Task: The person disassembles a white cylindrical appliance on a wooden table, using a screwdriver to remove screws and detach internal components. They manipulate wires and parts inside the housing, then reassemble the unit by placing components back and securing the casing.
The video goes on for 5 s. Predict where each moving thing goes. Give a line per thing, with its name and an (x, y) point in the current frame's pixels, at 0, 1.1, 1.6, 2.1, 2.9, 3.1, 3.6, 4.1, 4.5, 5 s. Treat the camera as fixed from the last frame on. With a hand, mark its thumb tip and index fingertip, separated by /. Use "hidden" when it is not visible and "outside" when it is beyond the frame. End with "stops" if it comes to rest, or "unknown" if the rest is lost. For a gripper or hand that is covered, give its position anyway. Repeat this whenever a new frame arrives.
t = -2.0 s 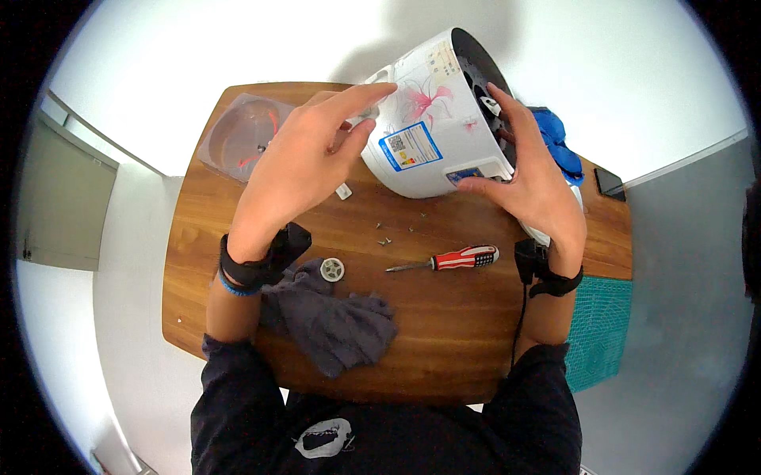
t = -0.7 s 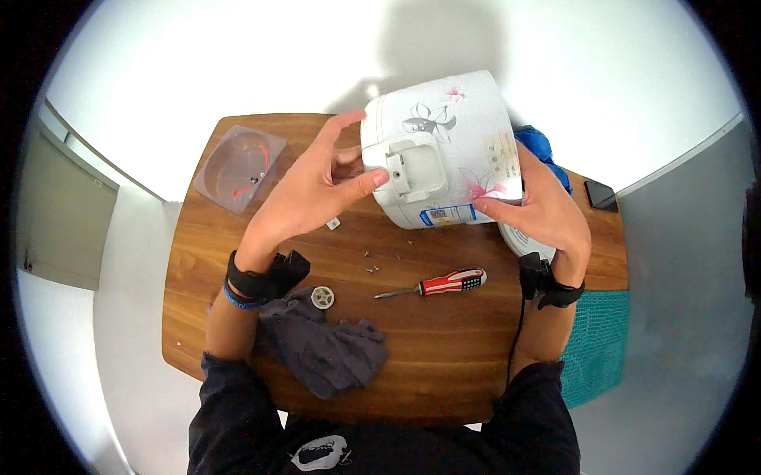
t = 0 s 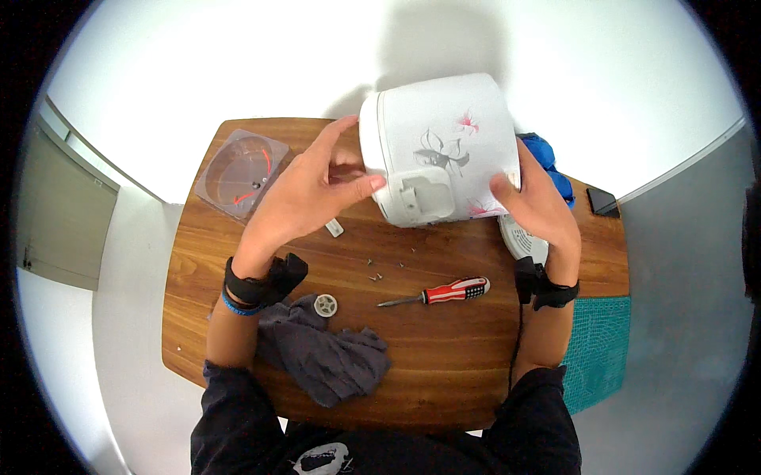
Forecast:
white rice cooker with floral print and hinged lid: (439, 150) (430, 165) (457, 169) (447, 152) (436, 150) (437, 152) (447, 150) (458, 156) (469, 159) (482, 162)
left hand: (383, 184)/(354, 124) (393, 233)/(350, 121) (413, 222)/(386, 134) (401, 213)/(371, 122) (359, 164)/(355, 152) (358, 169)/(352, 165) (345, 171)/(340, 168) (326, 185)/(312, 141) (381, 185)/(374, 176) (387, 220)/(400, 156)
right hand: (473, 184)/(491, 131) (469, 209)/(480, 149) (517, 203)/(515, 146) (492, 196)/(492, 147) (480, 192)/(477, 159) (480, 193)/(474, 163) (488, 190)/(486, 164) (501, 198)/(495, 163) (505, 200)/(501, 168) (521, 220)/(515, 187)

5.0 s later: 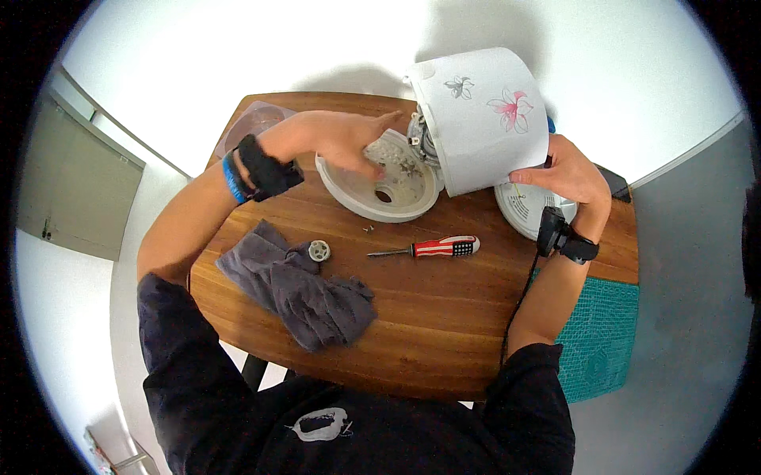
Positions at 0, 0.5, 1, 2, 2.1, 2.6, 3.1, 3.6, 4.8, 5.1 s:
white rice cooker with floral print and hinged lid: (472, 125) (462, 120) (446, 118) (462, 113) (467, 110) (478, 105) (482, 108) (482, 108) (473, 110) (461, 113)
round metal heating plate with wires: (422, 138) (414, 147) (392, 152) (339, 149) (322, 138) (293, 159) (286, 170) (293, 191) (286, 196) (286, 196)
left hand: (380, 177)/(397, 121) (438, 148)/(437, 120) (398, 145)/(414, 132) (319, 139)/(336, 124) (300, 130)/(320, 113) (279, 156)/(291, 139) (272, 165)/(283, 149) (286, 181)/(293, 162) (336, 175)/(343, 145) (338, 156)/(338, 127)
right hand: (511, 180)/(507, 151) (505, 177)/(500, 143) (498, 166)/(492, 131) (511, 158)/(509, 138) (513, 156)/(515, 137) (517, 146)/(520, 132) (522, 148)/(527, 138) (522, 146)/(525, 137) (511, 155)/(513, 136) (503, 155)/(520, 105)

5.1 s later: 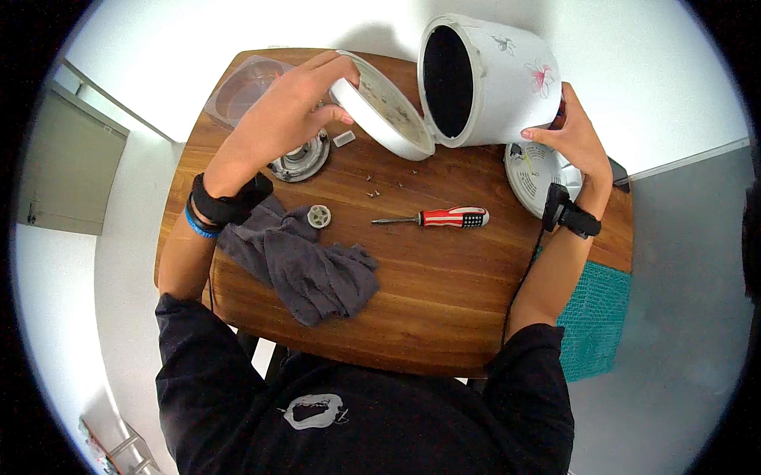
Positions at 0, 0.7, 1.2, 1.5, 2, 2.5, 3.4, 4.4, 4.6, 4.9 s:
white rice cooker with floral print and hinged lid: (484, 83) (480, 78) (480, 80) (479, 79) (484, 74) (477, 66) (499, 60) (478, 66) (463, 71) (448, 73)
small metal bracket with white wires: hidden (417, 127) (417, 127) (417, 127) (417, 127) (417, 127) (409, 141) (347, 98) (347, 96) (340, 127)
left hand: (348, 115)/(352, 83) (286, 79)/(290, 40) (284, 55)/(310, 3) (320, 40)/outside (369, 15)/outside (478, 37)/(533, 23) (410, 136)/(421, 98) (354, 133)/(339, 116) (359, 119)/(347, 107) (366, 55)/(359, 30)
right hand: (520, 130)/(538, 83) (513, 140)/(554, 56) (510, 143)/(550, 55) (510, 125)/(557, 40) (509, 133)/(521, 102) (498, 133)/(504, 95) (520, 125)/(536, 79) (504, 126)/(515, 79) (493, 126)/(501, 78) (476, 124)/(484, 76)

